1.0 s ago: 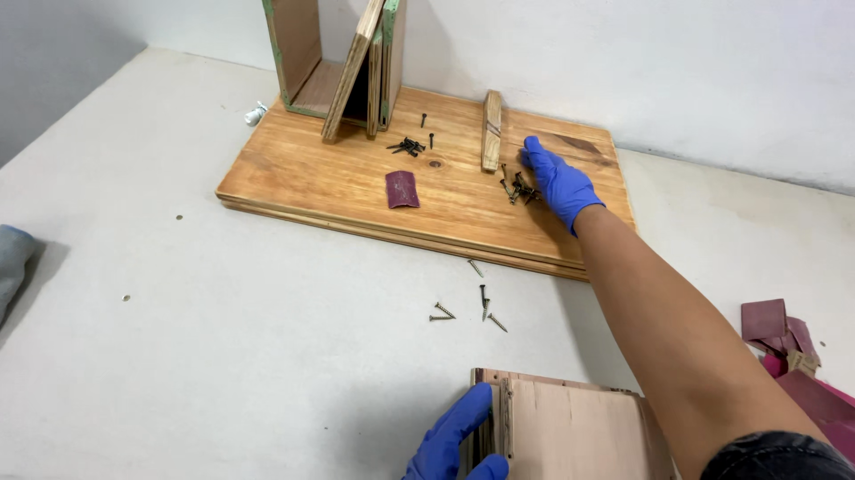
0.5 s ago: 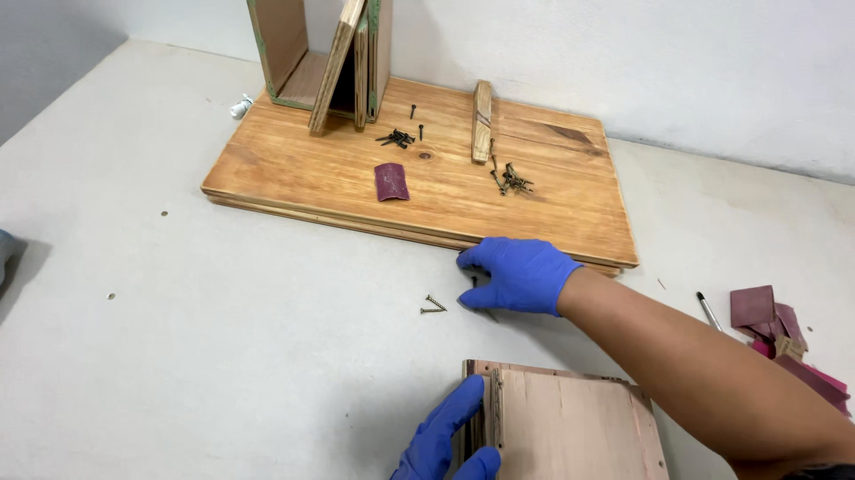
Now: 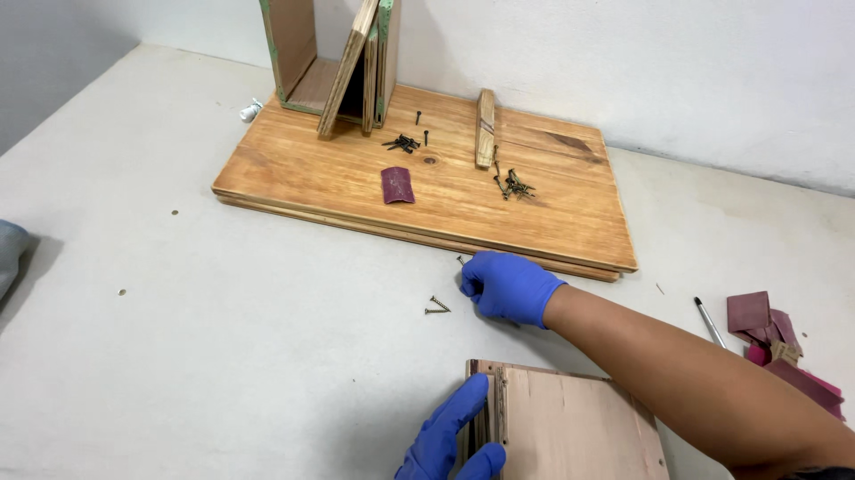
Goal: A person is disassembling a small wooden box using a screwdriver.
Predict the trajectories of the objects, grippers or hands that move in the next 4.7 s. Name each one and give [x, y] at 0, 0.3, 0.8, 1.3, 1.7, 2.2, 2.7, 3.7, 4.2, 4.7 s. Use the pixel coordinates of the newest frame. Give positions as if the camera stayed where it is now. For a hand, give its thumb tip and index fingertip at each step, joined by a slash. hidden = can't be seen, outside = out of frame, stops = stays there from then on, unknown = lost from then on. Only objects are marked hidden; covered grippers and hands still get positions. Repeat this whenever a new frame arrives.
dark screw: [491, 221] [500, 184] hidden hidden hidden hidden hidden hidden hidden hidden
metal screw: [462, 261] [462, 261] [462, 261] [463, 255] [517, 161] hidden hidden hidden hidden hidden
metal screw: [509, 311] [509, 311] [509, 311] [509, 311] [509, 311] [509, 311] [509, 311] [514, 243] hidden hidden
left hand: [494, 449]/[479, 380] [498, 453]/[482, 385] [502, 452]/[480, 383] [493, 450]/[474, 381] [497, 451]/[480, 382] [493, 452]/[476, 383] [498, 455]/[481, 383] [490, 451]/[474, 381] [491, 452]/[472, 381] [483, 377]/[445, 323]
right hand: [494, 301]/[483, 299] [512, 207]/[504, 197] [489, 180]/[487, 189] [461, 248]/[469, 253] [526, 164]/[520, 167] [445, 309]/[438, 312] [497, 195]/[488, 193] [502, 233]/[514, 240] [548, 188]/[550, 184] [654, 375]/[621, 329]

